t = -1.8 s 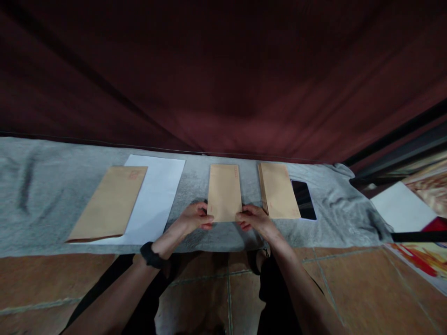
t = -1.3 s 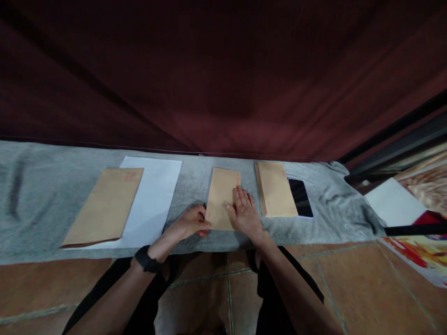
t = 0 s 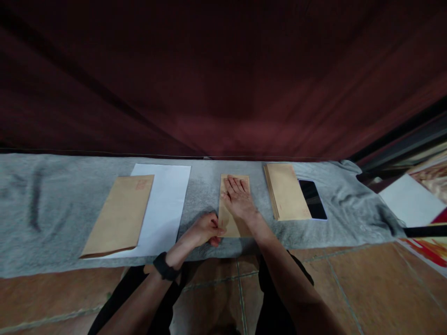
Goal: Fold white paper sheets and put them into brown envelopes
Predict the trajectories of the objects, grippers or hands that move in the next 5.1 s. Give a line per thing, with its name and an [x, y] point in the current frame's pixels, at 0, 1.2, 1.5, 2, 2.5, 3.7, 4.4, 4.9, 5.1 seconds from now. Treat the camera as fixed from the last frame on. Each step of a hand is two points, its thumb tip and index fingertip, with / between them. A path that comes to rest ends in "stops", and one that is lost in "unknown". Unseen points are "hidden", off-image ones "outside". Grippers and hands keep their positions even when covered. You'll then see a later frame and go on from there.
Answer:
brown paper envelope: [235, 206] [237, 205] [241, 199] [234, 191] [229, 193] [231, 198] stops
left hand: [230, 232]/[219, 229] [229, 232]/[221, 229] [229, 222]/[226, 218] [239, 220]/[233, 208] [229, 218]/[221, 201] [222, 220]/[218, 203] [241, 190]/[244, 179] [236, 225]/[241, 210] [237, 238]/[238, 216]
right hand: [222, 195]/[225, 180] [220, 245]/[217, 221] [237, 226]/[228, 209] [253, 204]/[243, 200] [240, 215]/[245, 217] [226, 242]/[231, 218] [225, 241]/[234, 217] [231, 237]/[236, 217] [235, 236]/[237, 215]

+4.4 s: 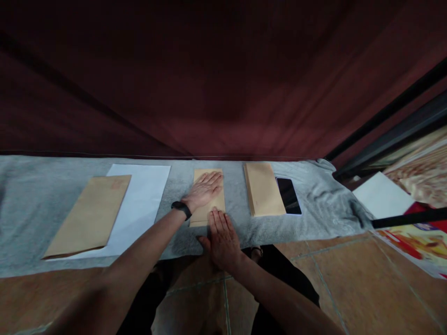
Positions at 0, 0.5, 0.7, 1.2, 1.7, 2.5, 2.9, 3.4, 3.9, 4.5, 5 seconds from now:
brown paper envelope: [208, 197] [208, 195] [208, 196] [209, 196] [208, 194] [213, 185] [212, 185] [255, 180] [264, 188] stops
left hand: [220, 189]/[224, 179] [211, 223]/[218, 209] [212, 235]/[214, 214] [199, 219]/[197, 203] [203, 220]/[192, 194] [215, 214]/[216, 208] [212, 213]/[212, 205] [250, 202]/[246, 193] [259, 204]/[255, 197] [191, 206]/[193, 198] [153, 209]/[153, 204]
right hand: [199, 239]/[210, 214] [206, 235]/[212, 215] [211, 234]/[214, 213] [214, 226]/[219, 208] [212, 223]/[217, 206] [226, 204]/[215, 202] [230, 204]/[232, 207] [276, 200]/[273, 202] [286, 207]/[284, 207] [225, 215]/[218, 216] [192, 215]/[186, 216]

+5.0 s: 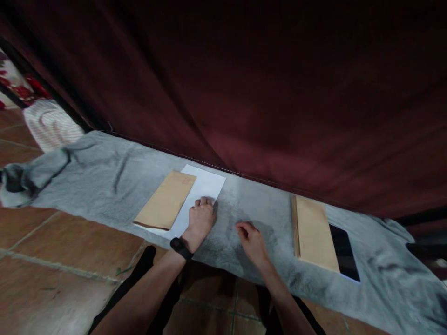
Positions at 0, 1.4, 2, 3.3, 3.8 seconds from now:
white paper sheet: [193, 203] [247, 223] stops
left hand: [210, 211]/[209, 206] [223, 222]/[225, 206] [224, 223]/[226, 208] [252, 218]/[248, 204] [235, 208]/[229, 195]
right hand: [240, 230]/[233, 229] [270, 218]/[269, 212] [271, 221]/[273, 213] [252, 221]/[253, 208] [270, 217]/[277, 208]

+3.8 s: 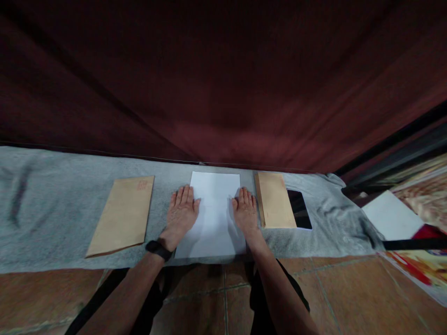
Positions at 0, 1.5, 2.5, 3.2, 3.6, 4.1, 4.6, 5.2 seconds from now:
white paper sheet: [213, 212] [214, 214] [215, 212] [215, 212] [210, 214] [208, 209] [211, 202] [210, 208]
left hand: [197, 200]/[190, 189] [208, 229]/[214, 211] [171, 241]/[187, 223] [177, 235]/[193, 228] [174, 243]/[187, 236] [180, 227]/[178, 231] [189, 212]/[189, 206] [188, 214]/[183, 200]
right hand: [235, 200]/[241, 189] [212, 229]/[216, 211] [247, 228]/[237, 214] [252, 240]/[235, 226] [247, 231]/[234, 228] [238, 230]/[234, 230] [237, 215]/[236, 220] [237, 217]/[237, 217]

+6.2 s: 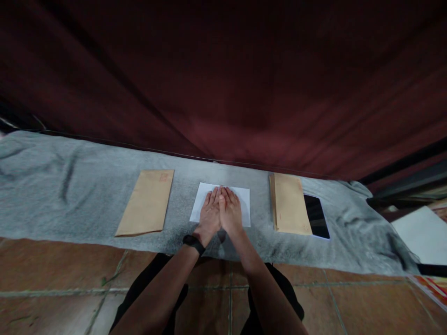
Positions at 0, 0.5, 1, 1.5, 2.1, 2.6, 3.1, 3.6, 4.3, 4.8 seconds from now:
left hand: [224, 207]/[225, 192] [215, 202]/[212, 187] [206, 201]/[202, 187] [223, 200]/[224, 188] [213, 198]/[206, 185] [211, 198]/[205, 185] [210, 199]/[202, 185] [208, 203]/[202, 191] [204, 194]/[198, 182] [214, 208]/[209, 190]
right hand: [222, 196]/[221, 188] [227, 203]/[234, 191] [241, 205]/[249, 194] [225, 199]/[230, 189] [238, 200]/[248, 190] [223, 210]/[230, 194] [239, 201]/[246, 190] [235, 195]/[236, 186] [244, 196]/[243, 200] [246, 210]/[244, 211]

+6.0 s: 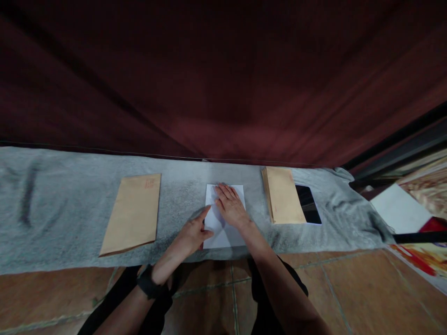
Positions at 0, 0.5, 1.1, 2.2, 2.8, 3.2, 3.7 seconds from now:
white paper sheet: [225, 216] [226, 216] [226, 215] [225, 215] [226, 215] [224, 216] [214, 186]
left hand: [212, 232]/[210, 209] [230, 207]/[221, 192] [216, 210]/[210, 194] [213, 222]/[209, 204] [215, 218]/[214, 204] [210, 211]/[200, 197] [197, 201]/[196, 201]
right hand: [216, 201]/[215, 189] [226, 209]/[224, 195] [240, 207]/[244, 193] [236, 221]/[240, 205] [230, 224]/[230, 207] [234, 222]/[233, 206] [237, 205]/[236, 194]

